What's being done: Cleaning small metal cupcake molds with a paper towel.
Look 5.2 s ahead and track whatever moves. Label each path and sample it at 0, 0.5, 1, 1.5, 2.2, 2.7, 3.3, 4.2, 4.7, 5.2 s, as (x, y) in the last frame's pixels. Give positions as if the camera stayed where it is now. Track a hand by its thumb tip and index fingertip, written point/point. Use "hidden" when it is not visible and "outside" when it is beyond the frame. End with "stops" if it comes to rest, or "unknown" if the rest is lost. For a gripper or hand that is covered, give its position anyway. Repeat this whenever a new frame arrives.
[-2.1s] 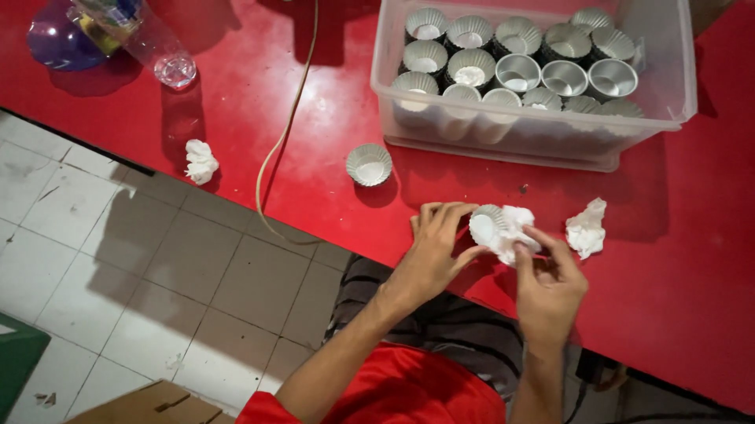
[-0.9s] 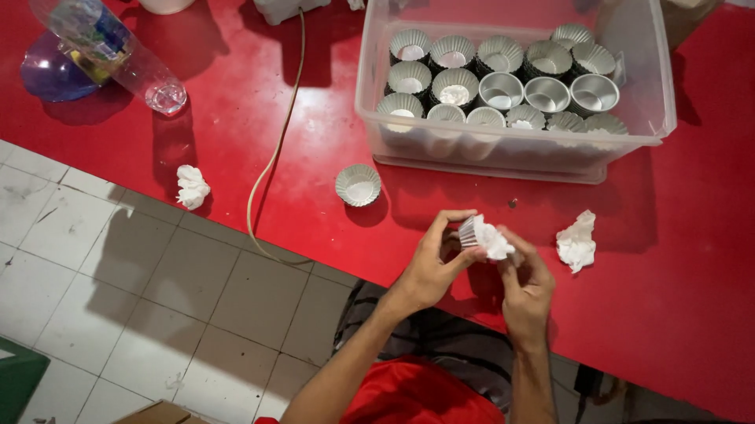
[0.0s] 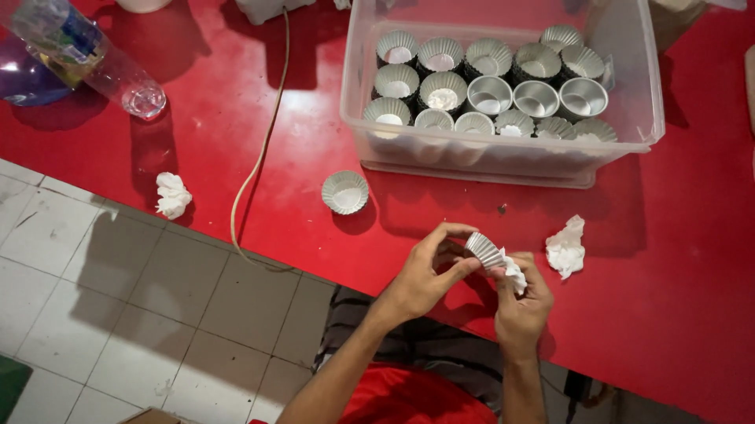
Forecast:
fluted metal cupcake mold: (483, 250) (482, 250) (495, 254) (485, 252) (492, 265) (489, 265) (495, 252) stops
crumpled white paper towel: (512, 272) (507, 274) (513, 238) (495, 238) (496, 284) (479, 292) (453, 260) (473, 263) (486, 271) (497, 267)
left hand: (474, 266)/(475, 234) (470, 262)/(472, 237) (475, 268)/(484, 263) (473, 266)/(483, 260) (468, 263)/(475, 257) (477, 289)/(485, 263) (459, 251)/(457, 233) (476, 262)/(470, 238) (492, 272)/(490, 245) (504, 272)/(495, 218)
right hand: (491, 270)/(495, 263) (484, 275)/(488, 256) (512, 264)/(516, 232) (491, 275)/(494, 245) (496, 281)/(504, 255) (499, 280)/(500, 262) (502, 275)/(512, 254) (498, 274)/(515, 253) (499, 274)/(506, 254) (510, 269)/(503, 273)

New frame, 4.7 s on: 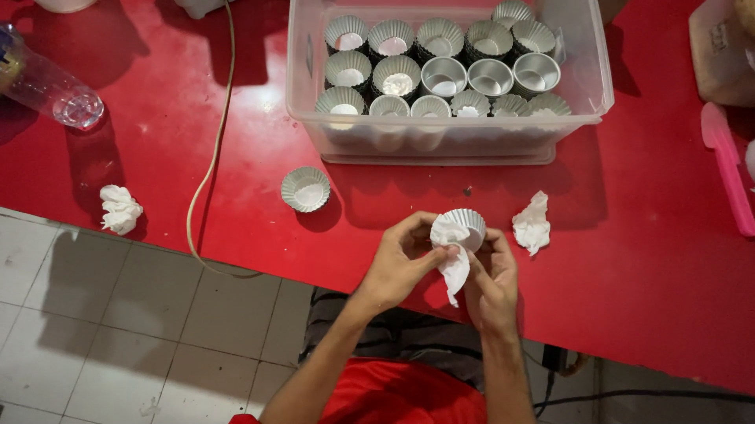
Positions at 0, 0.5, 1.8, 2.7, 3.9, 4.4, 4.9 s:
fluted metal cupcake mold: (462, 231) (458, 233) (445, 239) (436, 240) (443, 243) (436, 246) (444, 246)
crumpled white paper towel: (451, 253) (460, 249) (424, 232) (407, 221) (416, 227) (415, 224) (431, 235)
left hand: (457, 254)/(453, 227) (466, 253)/(454, 200) (437, 230)/(451, 213) (413, 219)/(431, 212) (431, 227)/(441, 215) (423, 227)/(436, 217) (460, 244)/(450, 224)
right hand: (464, 255)/(470, 235) (475, 249)/(470, 253) (469, 245)/(455, 255) (447, 251)/(449, 233) (464, 242)/(455, 246) (453, 251)/(449, 266) (463, 247)/(459, 262)

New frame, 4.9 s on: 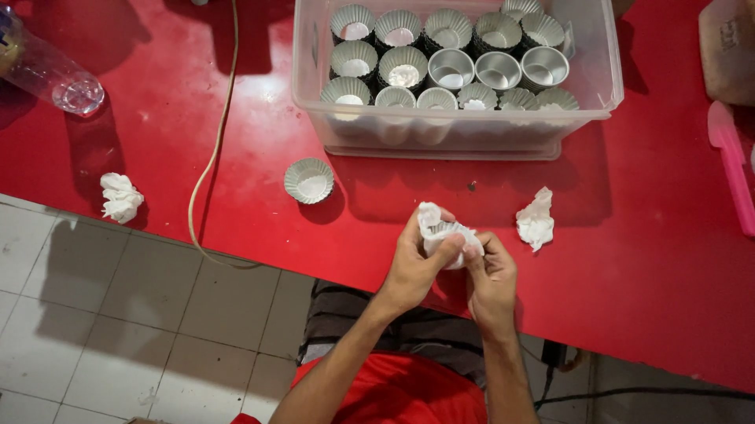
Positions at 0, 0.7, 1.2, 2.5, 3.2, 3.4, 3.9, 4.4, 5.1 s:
fluted metal cupcake mold: (449, 241) (455, 244) (462, 244) (454, 247) (435, 235) (439, 233) (447, 239) (440, 239) (454, 234)
crumpled white paper towel: (436, 230) (442, 233) (457, 238) (441, 232) (446, 222) (435, 224) (447, 236) (437, 233) (429, 233)
left hand: (466, 240)/(456, 219) (470, 241)/(463, 223) (490, 265)/(474, 220) (448, 231)/(462, 216) (416, 213)/(428, 208) (421, 218)/(432, 211) (449, 232)/(447, 208) (449, 219)/(442, 214) (418, 215)/(443, 202)
right hand: (469, 243)/(464, 257) (485, 236)/(471, 253) (498, 235)/(485, 251) (478, 239)/(466, 255) (476, 239)/(471, 225) (455, 246)/(457, 231) (470, 239)/(467, 233) (448, 249)/(445, 252) (476, 245)/(471, 233)

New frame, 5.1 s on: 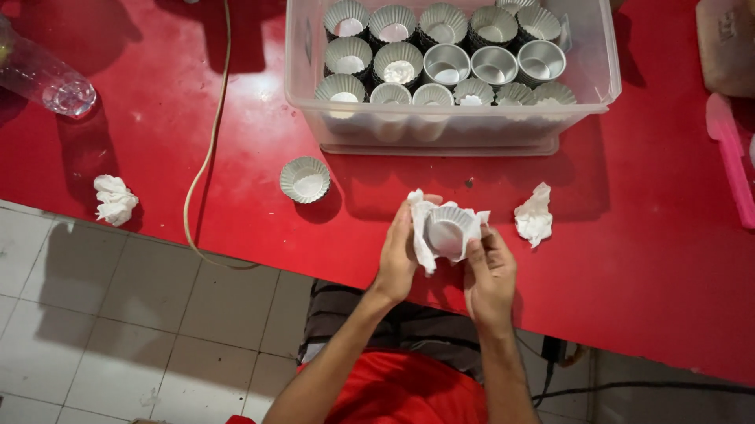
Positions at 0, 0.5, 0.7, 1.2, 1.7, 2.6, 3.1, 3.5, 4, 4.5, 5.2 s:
fluted metal cupcake mold: (449, 231) (450, 242) (453, 241) (451, 240) (446, 244) (446, 249) (461, 249) (460, 243) (446, 246) (453, 253) (468, 260)
crumpled white paper towel: (425, 230) (444, 239) (450, 236) (451, 243) (440, 234) (441, 249) (443, 251) (447, 247) (440, 240) (450, 243) (468, 256)
left hand: (413, 212)/(438, 198) (445, 233)/(443, 221) (470, 260)/(454, 217) (457, 240)/(453, 230) (447, 224)/(445, 241) (453, 241)/(442, 243) (444, 227)/(459, 248) (450, 235)/(457, 223) (446, 228)/(444, 255) (451, 236)/(453, 251) (484, 258)/(478, 260)
right hand: (472, 241)/(467, 229) (462, 245)/(457, 238) (478, 237)/(468, 232) (477, 241)/(466, 233) (456, 244)/(449, 245) (453, 252)/(450, 259) (484, 238)/(471, 248) (467, 236)/(464, 225) (454, 245)/(457, 259) (460, 254)/(456, 249) (487, 245)/(469, 237)

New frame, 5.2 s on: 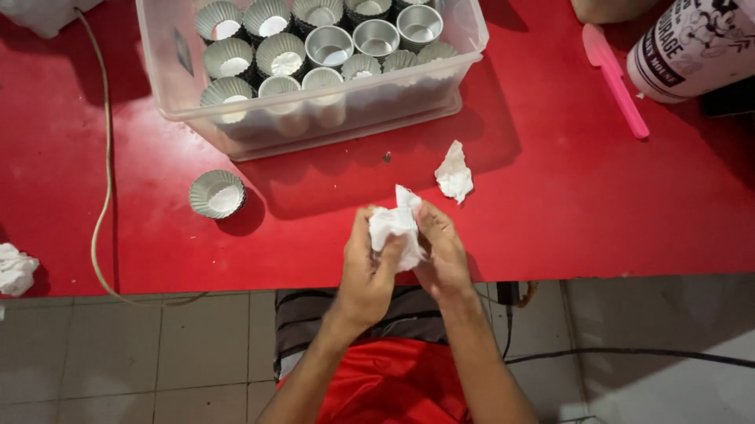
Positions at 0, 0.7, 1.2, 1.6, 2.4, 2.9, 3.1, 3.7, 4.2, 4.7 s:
fluted metal cupcake mold: (399, 233) (378, 227) (386, 212) (381, 217) (386, 221) (371, 225) (374, 230) (381, 226) (372, 226) (394, 207)
crumpled white paper towel: (398, 230) (370, 223) (377, 219) (369, 220) (381, 224) (368, 228) (373, 222) (385, 221) (371, 222) (325, 219)
left hand: (402, 227)/(400, 231) (361, 214)/(373, 208) (375, 219)/(378, 188) (365, 215)/(380, 192) (389, 236)/(384, 197) (378, 233)/(377, 205) (385, 238)/(378, 204) (398, 243)/(382, 204) (357, 208)/(373, 200) (302, 213)/(308, 202)
right hand: (419, 216)/(402, 212) (396, 230)/(396, 226) (398, 216)/(393, 205) (389, 226)/(387, 220) (395, 221)/(392, 218) (385, 229)/(380, 235) (398, 223)/(387, 238) (401, 220)/(399, 240) (376, 235)/(380, 244) (421, 209)/(413, 221)

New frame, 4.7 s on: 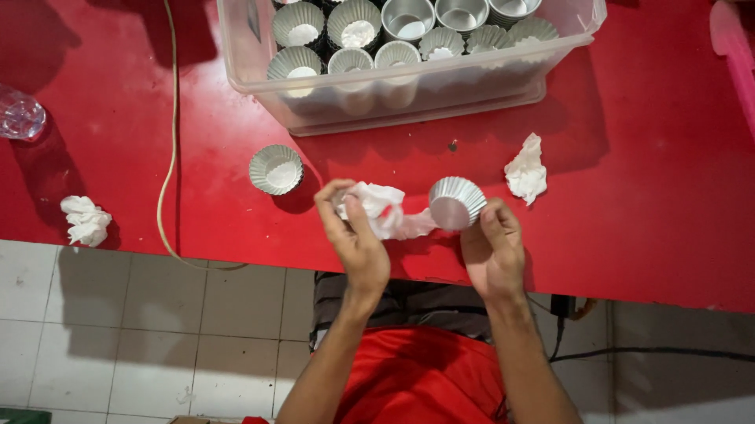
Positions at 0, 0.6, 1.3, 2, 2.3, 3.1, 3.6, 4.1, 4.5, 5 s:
fluted metal cupcake mold: (455, 203) (433, 199) (407, 191) (400, 183) (411, 186) (413, 191) (415, 197) (431, 194) (422, 147) (391, 170)
crumpled white paper towel: (380, 210) (407, 224) (438, 218) (450, 204) (438, 196) (442, 205) (449, 212) (466, 206) (443, 160) (537, 202)
left hand: (357, 200)/(363, 189) (416, 221)/(417, 201) (390, 207)/(398, 198) (392, 202)/(396, 194) (406, 200)/(416, 200) (405, 204)/(415, 206) (404, 203)/(416, 200) (446, 213)/(423, 163) (407, 145)/(425, 132) (360, 158)/(396, 145)
right hand: (487, 208)/(475, 220) (456, 220)/(455, 208) (439, 216)/(447, 195) (448, 205)/(457, 190) (427, 202)/(431, 186) (429, 201)/(434, 194) (438, 196)/(441, 184) (459, 182)/(460, 171) (431, 146)/(441, 125) (537, 179)/(538, 160)

